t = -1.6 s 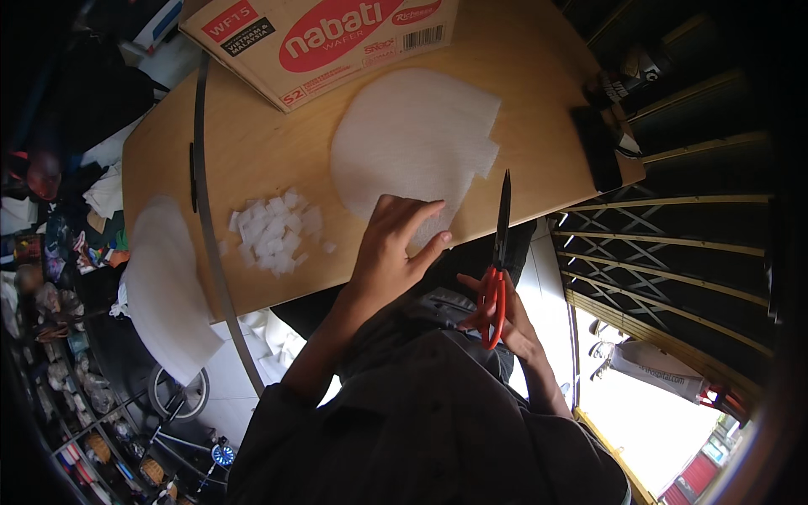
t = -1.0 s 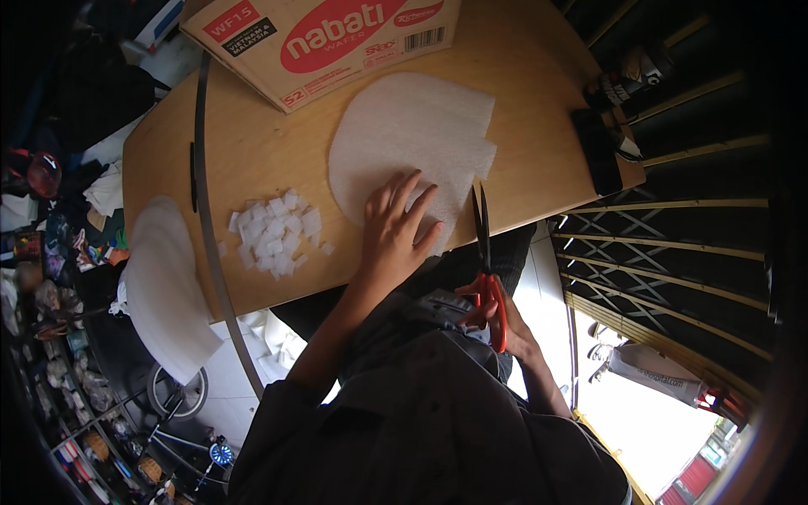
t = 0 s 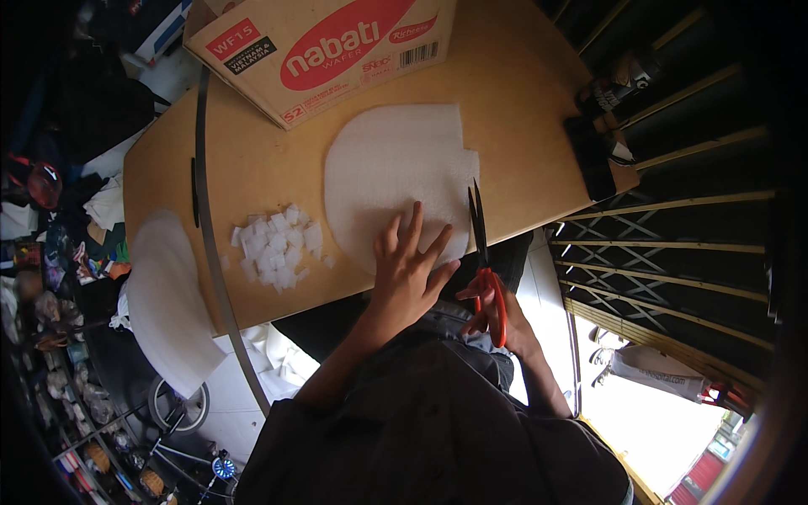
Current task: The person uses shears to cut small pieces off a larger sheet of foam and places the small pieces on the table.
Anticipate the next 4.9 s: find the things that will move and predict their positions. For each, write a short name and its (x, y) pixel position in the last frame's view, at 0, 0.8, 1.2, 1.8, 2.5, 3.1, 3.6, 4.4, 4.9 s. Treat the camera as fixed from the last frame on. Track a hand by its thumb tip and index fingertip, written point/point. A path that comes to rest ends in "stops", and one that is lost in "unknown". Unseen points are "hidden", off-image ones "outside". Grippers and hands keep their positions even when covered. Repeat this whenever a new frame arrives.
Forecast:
red-handled shears: (485, 268) (481, 250) (482, 249) (482, 248) (484, 242) (522, 239) (530, 261) (415, 295) (379, 302)
rounded white foam sheet: (399, 183) (403, 198) (400, 199) (398, 201) (400, 201) (399, 170) stops
small white foam strip: hidden hidden hidden hidden hidden (496, 187) (502, 188) (332, 225) (280, 254)
left hand: (451, 265)/(450, 227) (444, 273)/(451, 248) (445, 275)/(449, 253) (447, 276)/(446, 263) (445, 277)/(444, 266) (442, 233)/(433, 216) (496, 205)/(489, 187) (342, 236)/(329, 223) (299, 259)/(287, 248)
right hand: (486, 287)/(474, 286) (473, 261)/(469, 270) (474, 257)/(468, 272) (478, 250)/(465, 266) (482, 234)/(478, 280) (529, 242)/(505, 245) (536, 288)/(511, 287) (415, 333)/(427, 314) (377, 340)/(392, 318)

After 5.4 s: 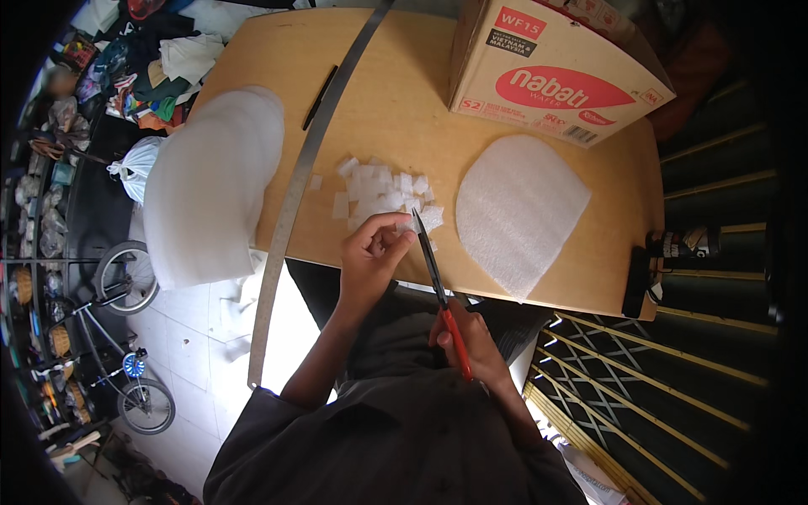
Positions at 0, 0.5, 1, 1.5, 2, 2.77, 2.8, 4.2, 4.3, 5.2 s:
red-handled shears: (443, 304) (472, 293) (525, 238) (528, 216) (565, 234) stops
left hand: (411, 239)/(406, 219) (399, 224)/(395, 207) (475, 288)/(517, 229) outside (547, 215)/(550, 166) (525, 347)/(547, 317) (526, 356)/(545, 324) (495, 199)/(516, 235) (518, 205)/(527, 240) (534, 233)/(581, 206)
right hand: (430, 333)/(442, 322) (457, 312)/(467, 312) (525, 255)/(544, 243) (527, 238)/(544, 227) (542, 231)/(565, 179) (433, 345)/(452, 348) (434, 345)/(452, 348) (466, 287)/(491, 277) (474, 287)/(488, 285) (442, 319)/(498, 281)

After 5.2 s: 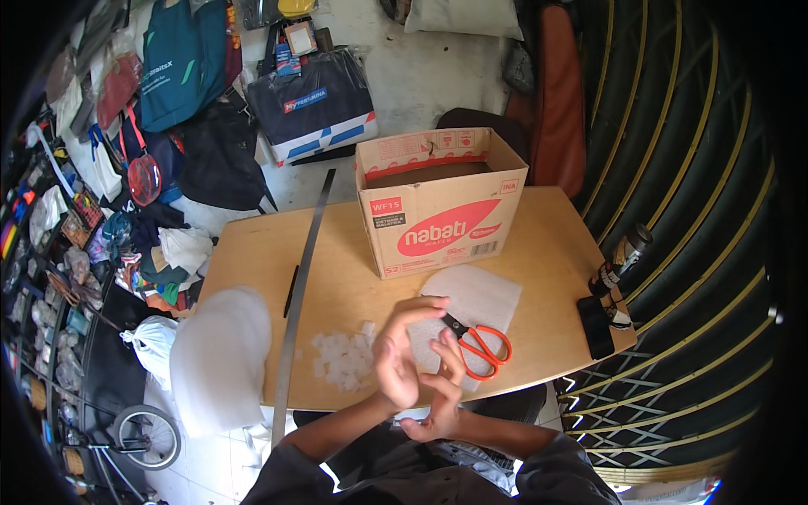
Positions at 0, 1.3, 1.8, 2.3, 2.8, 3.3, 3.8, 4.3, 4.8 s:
left hand: (391, 342)/(439, 313) (455, 371)/(448, 357) (455, 367)/(452, 397) (461, 394)/(458, 372) (449, 368)/(454, 355) (425, 361)/(412, 372) (499, 452)/(505, 435) (348, 440)/(347, 436) (368, 452)/(358, 439)
right hand: (388, 418)/(411, 381) (406, 383)/(407, 362) (435, 365)/(420, 374) (451, 346)/(430, 371) (448, 336)/(432, 341) (448, 358)/(453, 360) (421, 417)/(409, 413) (381, 367)/(381, 372) (206, 435)/(208, 437)

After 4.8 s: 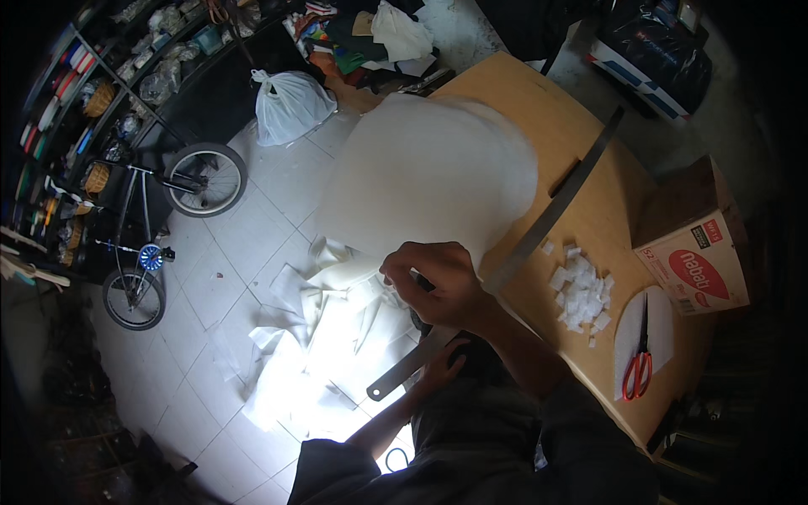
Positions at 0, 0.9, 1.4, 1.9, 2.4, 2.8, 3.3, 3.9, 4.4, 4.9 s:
red-handled shears: (641, 351) (641, 351) (641, 351) (641, 351) (635, 349) (652, 428) (606, 447) (599, 440) (606, 431) (595, 429)
rounded white foam sheet: (644, 338) (644, 338) (644, 338) (644, 338) (644, 338) (633, 329) stops
left hand: (465, 361)/(464, 340) (678, 413)/(681, 413) (667, 425)/(667, 426) (585, 369)/(589, 378) (604, 375)/(619, 359) (599, 387)/(615, 367) (602, 392)/(618, 372) (611, 390)/(624, 371) (604, 392)/(620, 379) (602, 393)/(622, 381)
right hand: (396, 265)/(395, 269) (561, 433)/(572, 430) (561, 424)/(571, 422) (604, 416)/(609, 413) (619, 371)/(631, 364) (614, 443)/(621, 428) (572, 468)/(572, 445) (585, 455)/(563, 441) (595, 439)/(570, 436) (576, 432)/(566, 434)

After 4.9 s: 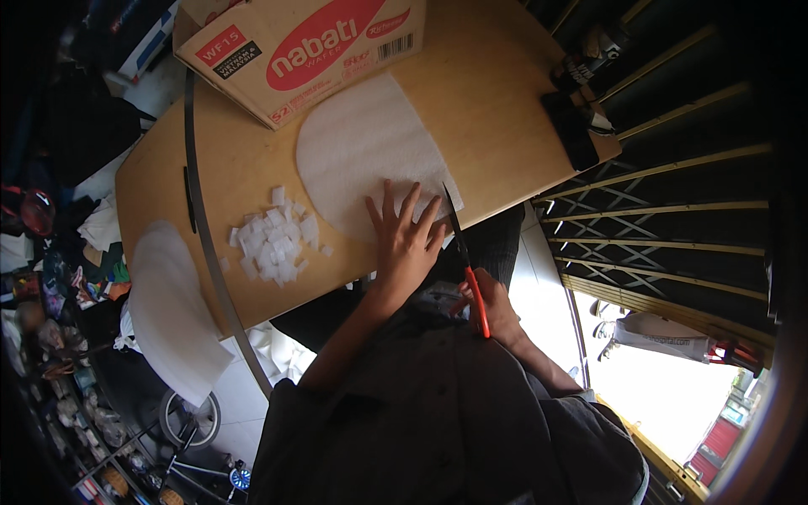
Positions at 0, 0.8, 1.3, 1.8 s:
left hand: (438, 226)/(436, 197) (429, 218)/(432, 199) (421, 204)/(417, 196) (430, 215)/(428, 205)
right hand: (459, 284)/(464, 287) (461, 277)/(460, 285) (469, 283)/(453, 291) (455, 264)/(453, 280)

